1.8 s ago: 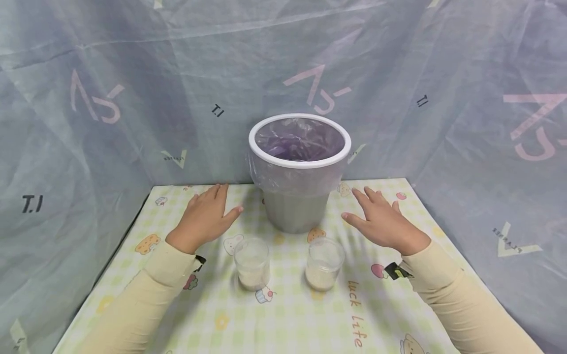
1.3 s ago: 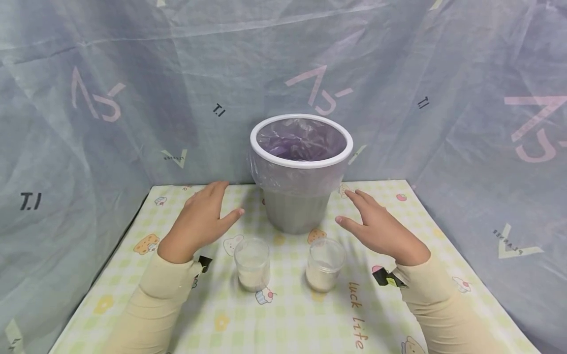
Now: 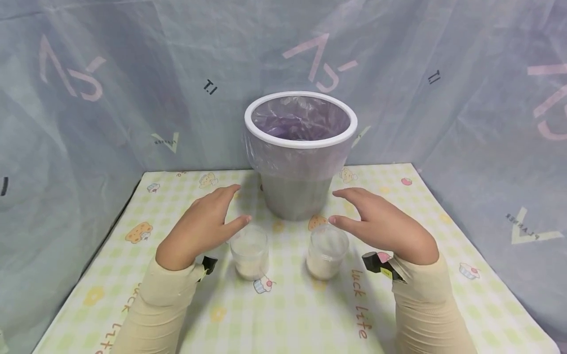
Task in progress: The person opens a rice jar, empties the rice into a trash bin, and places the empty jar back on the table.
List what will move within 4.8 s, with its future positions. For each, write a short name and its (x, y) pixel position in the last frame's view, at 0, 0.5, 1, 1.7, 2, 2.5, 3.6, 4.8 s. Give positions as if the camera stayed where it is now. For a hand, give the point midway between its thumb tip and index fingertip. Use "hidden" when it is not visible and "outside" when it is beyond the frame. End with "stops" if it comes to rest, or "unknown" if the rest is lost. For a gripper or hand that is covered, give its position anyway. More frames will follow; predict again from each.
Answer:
clear plastic rice jar: (250, 255) (250, 255) (250, 255) (254, 256) (256, 253) (271, 232) (290, 237) (294, 223)
clear round jar lid: (249, 240) (249, 240) (249, 240) (252, 241) (254, 237) (271, 219) (292, 225) (307, 208)
left hand: (244, 203) (256, 216) (257, 240) (251, 251) (253, 248) (272, 216) (288, 218) (295, 226)
right hand: (333, 205) (332, 208) (331, 209) (331, 206) (329, 207) (319, 211) (287, 222) (302, 204)

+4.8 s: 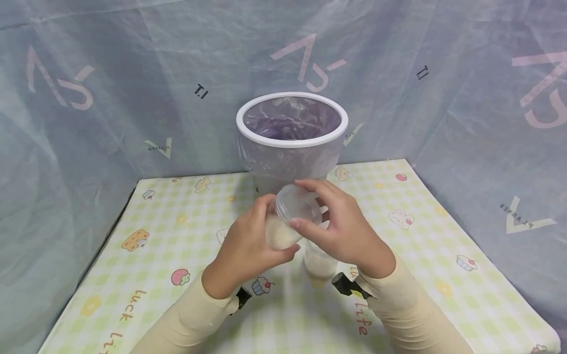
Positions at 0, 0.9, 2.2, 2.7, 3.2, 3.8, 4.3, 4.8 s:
clear plastic rice jar: (287, 222) (286, 228) (286, 231) (286, 231) (286, 236) (286, 228) (287, 227) (287, 233)
clear round jar lid: (299, 206) (300, 209) (302, 214) (302, 214) (304, 219) (304, 215) (303, 211) (305, 215)
left hand: (288, 225) (283, 225) (287, 230) (287, 231) (289, 236) (283, 228) (283, 226) (288, 233)

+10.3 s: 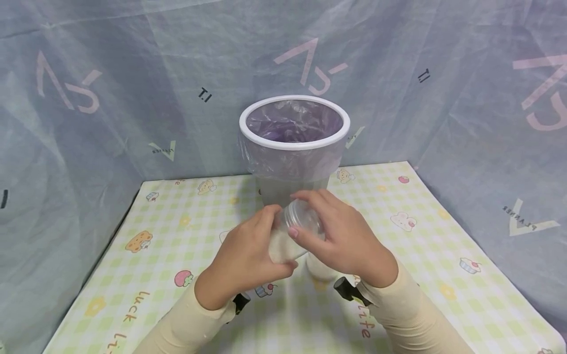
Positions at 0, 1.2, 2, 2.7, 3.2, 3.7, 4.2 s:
clear plastic rice jar: (285, 236) (284, 238) (276, 217) (263, 201) (260, 178) (252, 160) (253, 145)
clear round jar lid: (305, 218) (308, 227) (316, 211) (316, 212) (321, 211) stops
left hand: (287, 239) (287, 243) (279, 221) (268, 206) (263, 185) (253, 167) (250, 155)
right hand: (291, 214) (299, 225) (310, 205) (309, 207) (311, 206) (313, 207) (313, 211)

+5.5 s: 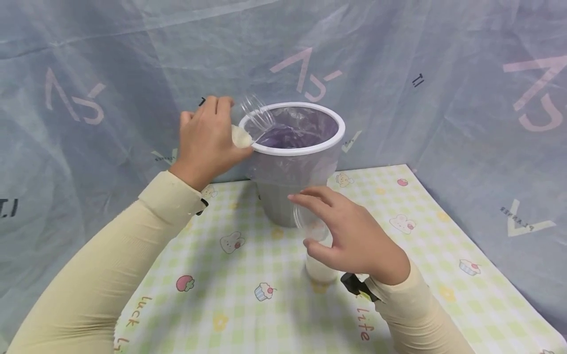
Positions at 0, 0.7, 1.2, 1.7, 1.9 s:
clear round jar lid: (310, 221) (273, 273) (275, 286) stops
right hand: (298, 221) (272, 272) (277, 281) (272, 259) (286, 193)

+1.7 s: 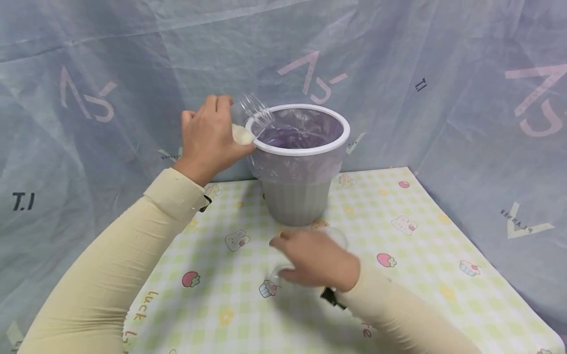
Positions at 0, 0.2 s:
right hand: (278, 256) (293, 191)

